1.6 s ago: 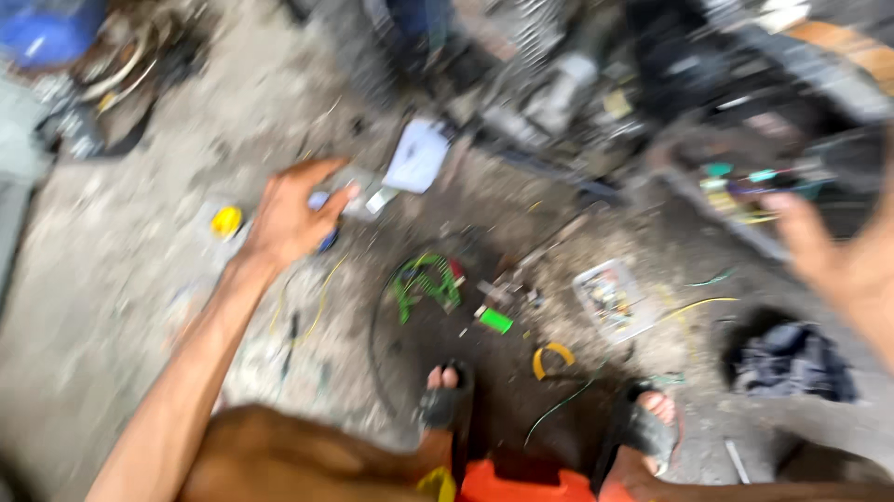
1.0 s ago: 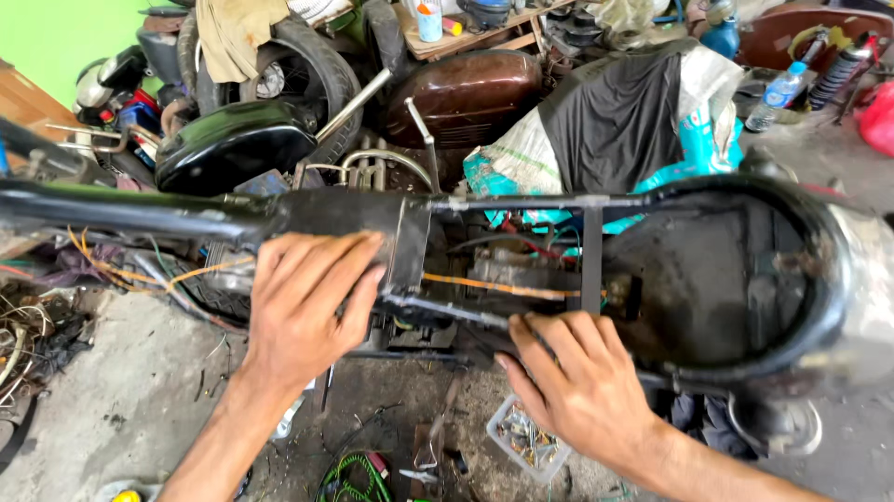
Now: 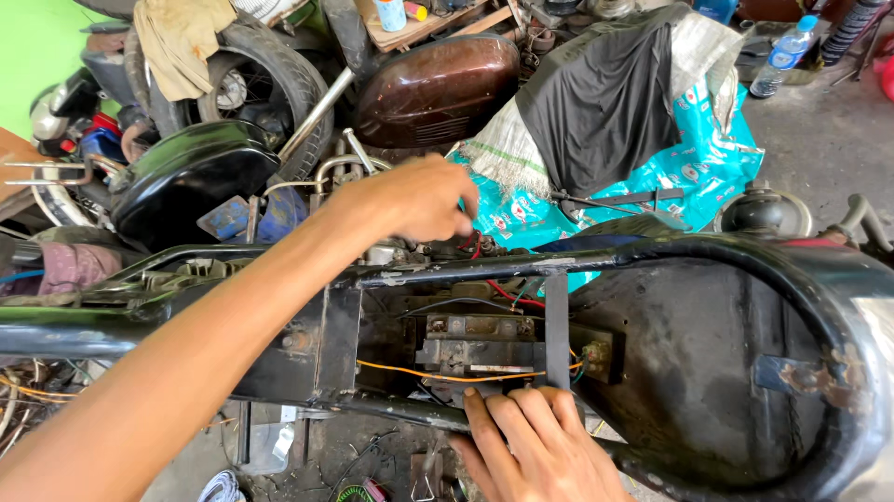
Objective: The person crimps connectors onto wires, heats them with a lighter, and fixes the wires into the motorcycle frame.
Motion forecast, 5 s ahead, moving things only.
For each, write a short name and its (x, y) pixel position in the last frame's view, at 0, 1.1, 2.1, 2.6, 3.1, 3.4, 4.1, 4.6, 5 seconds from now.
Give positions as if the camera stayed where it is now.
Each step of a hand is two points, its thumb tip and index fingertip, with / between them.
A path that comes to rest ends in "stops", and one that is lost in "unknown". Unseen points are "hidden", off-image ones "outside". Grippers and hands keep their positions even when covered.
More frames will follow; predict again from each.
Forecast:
red cable with ring terminals: (492, 283) (380, 121) outside outside outside outside outside outside outside
left hand: (470, 230)/(471, 222) (349, 67)/(347, 79) outside outside outside outside outside outside outside
right hand: (451, 435)/(468, 395) (450, 458)/(481, 419) outside outside outside outside outside outside outside

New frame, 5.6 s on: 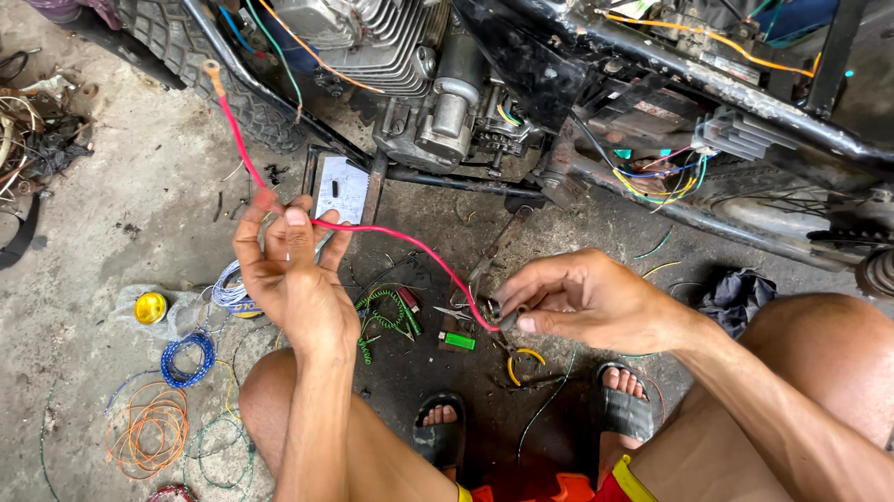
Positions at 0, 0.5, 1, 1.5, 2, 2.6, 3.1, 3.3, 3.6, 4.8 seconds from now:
red cable with ring terminals: (342, 227) (395, 234) (463, 276) (496, 316) (496, 323) (504, 292) (466, 316) (471, 316) (462, 297) (478, 313)
left hand: (293, 213)/(266, 198) (344, 220)/(323, 193) (442, 255)/(425, 213) (513, 277)/(503, 232) (480, 266)/(487, 262) (487, 275)/(489, 268) (498, 290)/(486, 296) (500, 297)/(492, 297) (503, 332)/(490, 322) (485, 297)/(503, 299)
right hand: (522, 330)/(495, 306) (575, 217)/(552, 188) (621, 187)/(590, 160) (564, 239)/(534, 228) (520, 267)/(513, 248) (533, 269)/(536, 255) (527, 285)/(528, 274) (531, 291)/(528, 278) (541, 313)/(532, 288) (529, 309)/(519, 299)

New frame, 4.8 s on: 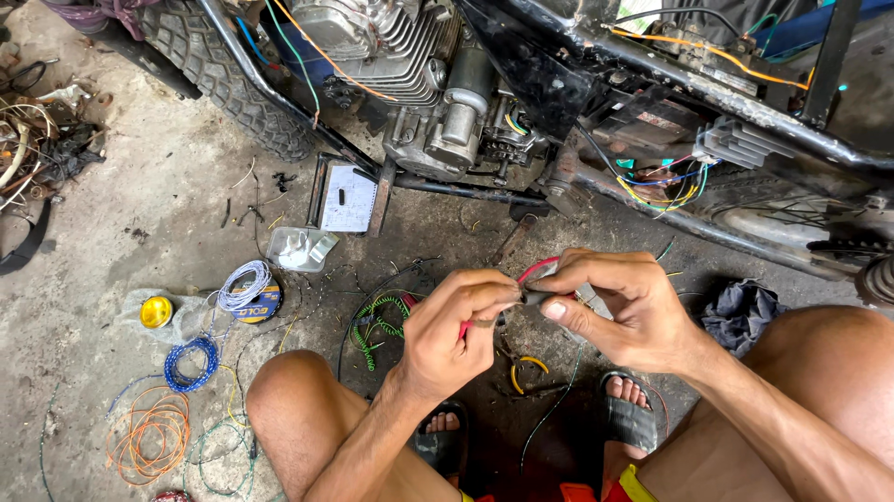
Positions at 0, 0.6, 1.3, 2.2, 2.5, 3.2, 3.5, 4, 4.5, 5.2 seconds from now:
red cable with ring terminals: (492, 310) (509, 321) (505, 333) (509, 347) (502, 327) (513, 353) (508, 341) (518, 339) (498, 337) (491, 348)
left hand: (499, 294)/(516, 296) (506, 290)/(515, 292) (504, 287)/(509, 278) (519, 286)/(516, 271) (506, 276)/(513, 263) (510, 284)/(515, 269) (519, 285)/(517, 251) (517, 276)/(520, 261) (508, 285)/(512, 273) (492, 276)/(495, 282)
right hand: (541, 306)/(532, 296) (541, 305)/(526, 296) (540, 288)/(519, 276) (543, 289)/(524, 277) (553, 284)/(533, 284) (543, 277)/(530, 288) (552, 276)/(536, 293) (552, 272)/(552, 295) (544, 283)/(532, 291) (531, 277)/(525, 284)

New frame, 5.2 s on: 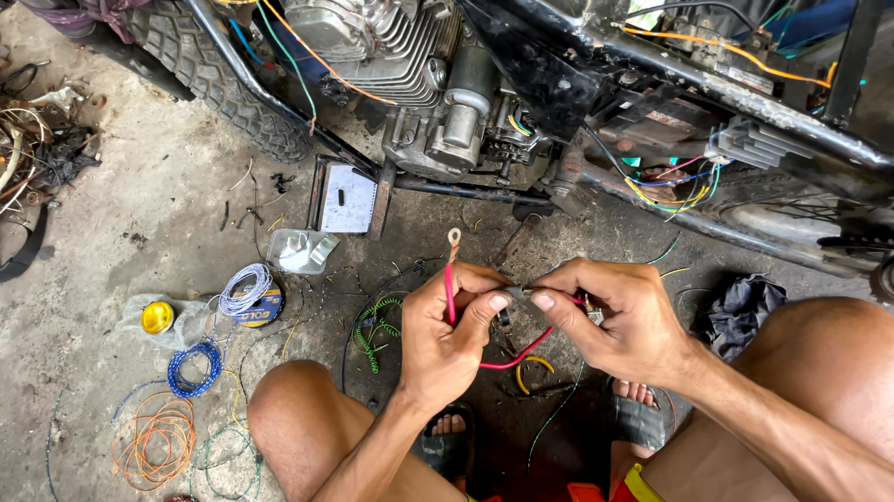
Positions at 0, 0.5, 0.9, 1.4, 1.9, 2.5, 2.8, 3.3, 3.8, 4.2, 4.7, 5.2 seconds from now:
red cable with ring terminals: (500, 365) (500, 345) (519, 355) (519, 362) (512, 355) (511, 349) (511, 337) (518, 348) (487, 347) (484, 342) (471, 341) (503, 318)
left hand: (500, 289)/(503, 296) (510, 289)/(512, 282) (530, 295)/(535, 290) (520, 287)/(520, 279) (527, 293)/(530, 284) (525, 301)/(539, 297) (527, 295)/(533, 279) (543, 298)/(542, 263) (382, 251)/(463, 241) (409, 240)/(454, 264) (409, 241)/(447, 270) (429, 243)/(442, 229)
right hand: (541, 291)/(535, 299) (548, 297)/(536, 305) (560, 298)/(546, 304) (560, 292)/(544, 302) (555, 297)/(543, 312) (546, 316)/(531, 317) (560, 301)/(547, 310) (549, 283)/(550, 309) (595, 241)/(561, 232) (602, 224)/(575, 227) (508, 331)/(495, 287) (509, 332)/(502, 329)

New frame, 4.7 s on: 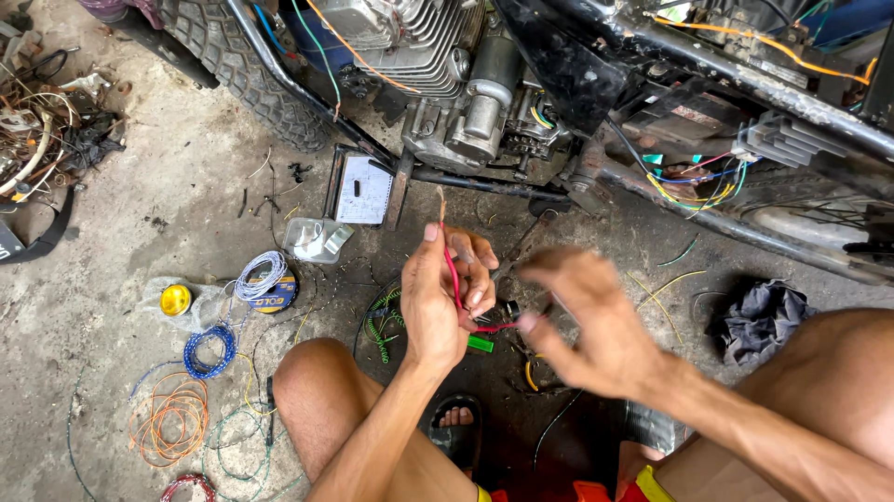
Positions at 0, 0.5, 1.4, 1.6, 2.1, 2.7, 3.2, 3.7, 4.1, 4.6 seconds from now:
red cable with ring terminals: (489, 329) (522, 307) (560, 274) (570, 278) (575, 272) (591, 271) (588, 270) (581, 294) (581, 297) (463, 310)
left hand: (431, 227)/(467, 258) (451, 230)/(465, 216) (487, 240)/(468, 232) (498, 247)/(475, 239) (472, 239)/(486, 247) (465, 228)/(495, 241) (486, 240)/(494, 243) (512, 257)/(532, 259) (517, 253)/(528, 252) (419, 241)/(443, 236)
right hand: (527, 320)/(515, 276) (528, 322)/(520, 319) (571, 272)/(541, 272) (572, 271)/(544, 271) (570, 266)/(551, 252) (589, 258)/(559, 261) (586, 252)/(561, 262) (546, 285)/(527, 269) (548, 282)/(531, 291) (534, 302)/(535, 303)

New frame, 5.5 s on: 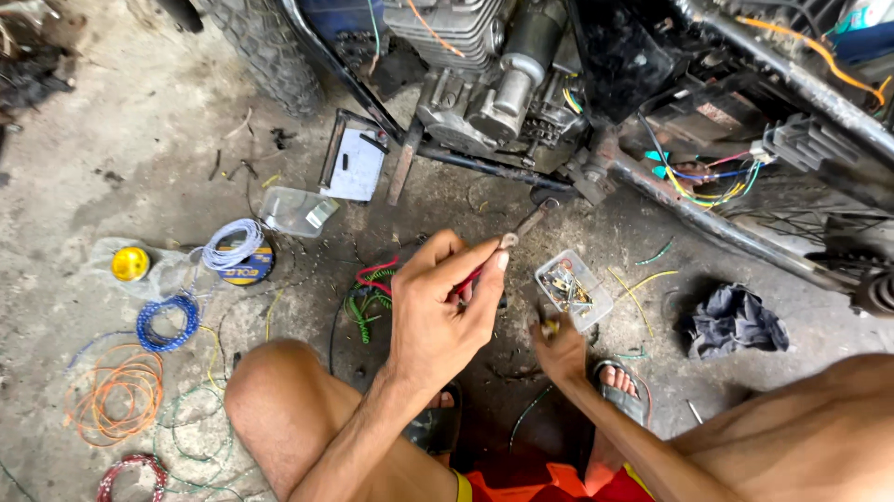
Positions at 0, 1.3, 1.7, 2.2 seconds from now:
red cable with ring terminals: (391, 276) (453, 277) (455, 284) (460, 284)
yellow-handled pliers: (549, 326) (607, 262) (616, 267) (628, 265)
left hand: (495, 256)/(507, 237) (547, 262)/(556, 250) (551, 265)/(563, 254) (552, 268)/(563, 250)
right hand: (537, 324)/(549, 320) (584, 277)/(571, 262) (587, 281)/(576, 266) (591, 274)/(581, 266)

